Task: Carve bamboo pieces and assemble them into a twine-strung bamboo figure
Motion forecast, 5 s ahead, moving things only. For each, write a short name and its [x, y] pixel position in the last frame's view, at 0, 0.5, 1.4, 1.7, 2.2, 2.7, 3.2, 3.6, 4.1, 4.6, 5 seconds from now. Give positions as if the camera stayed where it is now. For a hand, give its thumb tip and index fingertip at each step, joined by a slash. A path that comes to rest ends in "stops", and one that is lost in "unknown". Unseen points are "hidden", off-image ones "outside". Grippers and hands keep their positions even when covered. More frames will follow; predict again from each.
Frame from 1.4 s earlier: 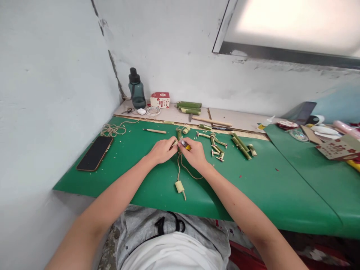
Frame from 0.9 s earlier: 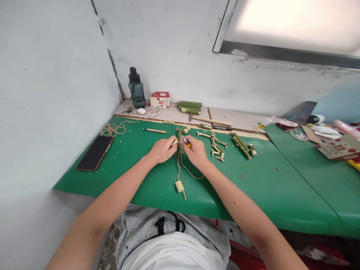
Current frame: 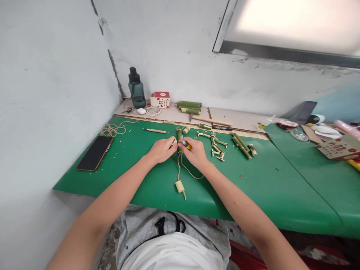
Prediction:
yellow and black utility knife: [188, 146] [186, 146] [186, 149] [186, 151] [187, 149] [186, 148] [186, 149] [187, 148] [188, 145] [194, 139] [194, 141]
left hand: [177, 144]/[173, 147] [181, 147]/[176, 144] [181, 151]/[174, 147] [182, 151]/[174, 148] [182, 150]/[173, 149] [181, 150]/[176, 146] [182, 151]/[175, 147] [180, 150]/[173, 149] [180, 147]/[173, 148] [174, 143]/[175, 144] [179, 144]/[176, 141]
right hand: [179, 144]/[179, 143] [180, 143]/[179, 149] [178, 146]/[181, 153] [178, 146]/[181, 153] [178, 145]/[181, 152] [178, 144]/[182, 152] [178, 146]/[181, 153] [179, 144]/[180, 151] [181, 142]/[181, 149] [191, 135]/[187, 137] [186, 139]/[186, 138]

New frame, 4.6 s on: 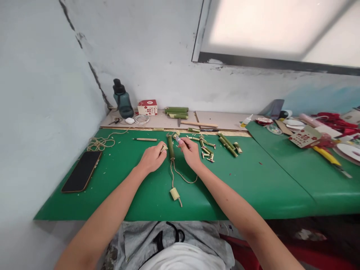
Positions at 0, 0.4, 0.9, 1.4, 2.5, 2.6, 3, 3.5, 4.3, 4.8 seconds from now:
yellow and black utility knife: [183, 144] [184, 146] [182, 151] stops
left hand: [165, 150]/[166, 151] [170, 151]/[167, 147] [172, 154]/[169, 150] [171, 151]/[172, 146] [167, 153]/[171, 144] [164, 153]/[171, 143] [167, 151]/[168, 140] [163, 154]/[166, 140] [166, 151]/[170, 145] [168, 149]/[168, 145]
right hand: [180, 141]/[177, 143] [177, 145]/[177, 143] [174, 150]/[173, 150] [175, 151]/[175, 153] [177, 149]/[175, 149] [177, 149]/[175, 149] [177, 150]/[174, 150] [177, 150]/[174, 150] [176, 149]/[174, 149] [176, 148]/[174, 148]

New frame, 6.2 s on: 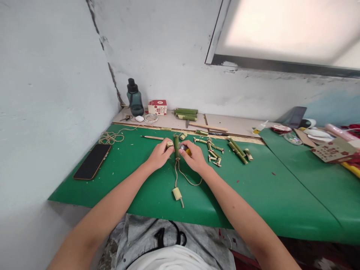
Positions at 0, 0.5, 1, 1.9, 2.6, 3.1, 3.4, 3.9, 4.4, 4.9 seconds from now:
short carved bamboo piece: [169, 145] [171, 147] [170, 149] stops
left hand: [173, 148]/[174, 148] [182, 153]/[177, 148] [182, 155]/[177, 148] [181, 156]/[173, 154] [182, 156]/[173, 152] [182, 157]/[173, 154] [182, 154]/[173, 154] [182, 159]/[173, 154] [182, 157]/[173, 155] [181, 154]/[173, 155]
right hand: [180, 149]/[180, 147] [181, 148]/[179, 147] [179, 154]/[177, 155] [179, 155]/[176, 154] [178, 154]/[176, 156] [179, 155]/[177, 157] [178, 152]/[178, 154] [176, 153]/[178, 158] [176, 152]/[178, 156] [184, 144]/[184, 148]

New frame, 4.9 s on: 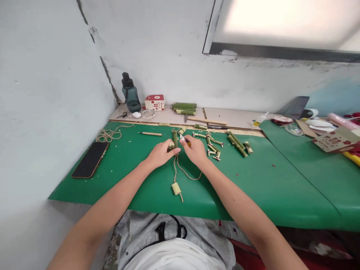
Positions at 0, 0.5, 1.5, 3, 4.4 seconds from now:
yellow and black utility knife: [187, 142] [197, 136] [189, 142] stops
short carved bamboo piece: [170, 147] [166, 139] [171, 143] stops
left hand: [180, 149]/[172, 150] [171, 140]/[171, 139] [175, 148]/[173, 140] [177, 146]/[170, 149] [176, 146]/[172, 144]
right hand: [182, 139]/[183, 143] [191, 136]/[191, 135] [185, 143]/[184, 138] [187, 142]/[185, 137] [184, 140]/[180, 137]

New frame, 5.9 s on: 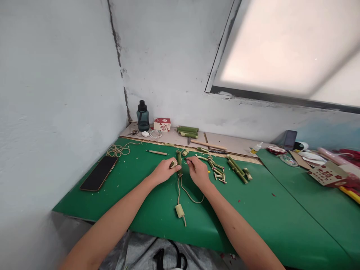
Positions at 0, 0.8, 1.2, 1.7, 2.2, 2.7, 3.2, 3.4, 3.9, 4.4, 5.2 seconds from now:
yellow and black utility knife: [192, 165] [190, 166] [191, 165] [187, 169] [187, 170] [188, 169] [188, 168] [187, 167] [187, 170] stops
left hand: [181, 166]/[174, 168] [178, 161]/[178, 159] [180, 159]/[179, 162] [186, 175]/[179, 169] [186, 175]/[178, 170] [186, 175]/[178, 171] [186, 171]/[177, 170] [186, 170]/[177, 171] [187, 177]/[177, 171] stops
right hand: [189, 161]/[185, 161] [186, 161]/[183, 164] [187, 160]/[186, 165] [182, 165]/[185, 173] [180, 168]/[185, 175] [180, 169]/[183, 176] [180, 165]/[182, 174] [181, 164]/[180, 170] [179, 169]/[184, 177] [179, 168]/[180, 175] [179, 169]/[183, 177]

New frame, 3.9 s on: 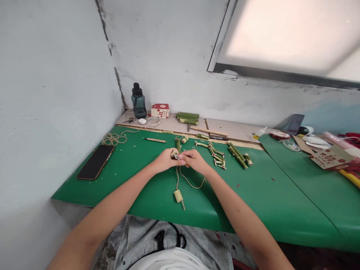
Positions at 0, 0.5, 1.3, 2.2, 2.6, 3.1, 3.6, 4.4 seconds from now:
left hand: [186, 164]/[176, 158] [185, 163]/[175, 159] [186, 165]/[176, 158] [186, 158]/[175, 159] [185, 163]/[175, 158] [184, 160]/[174, 161] [183, 156]/[172, 157] [179, 152]/[174, 157]
right hand: [178, 156]/[183, 164] [178, 155]/[180, 162] [178, 156]/[182, 164] [181, 149]/[182, 158] [178, 154]/[183, 163] [179, 152]/[181, 160] [186, 145]/[185, 155] [183, 148]/[183, 157]

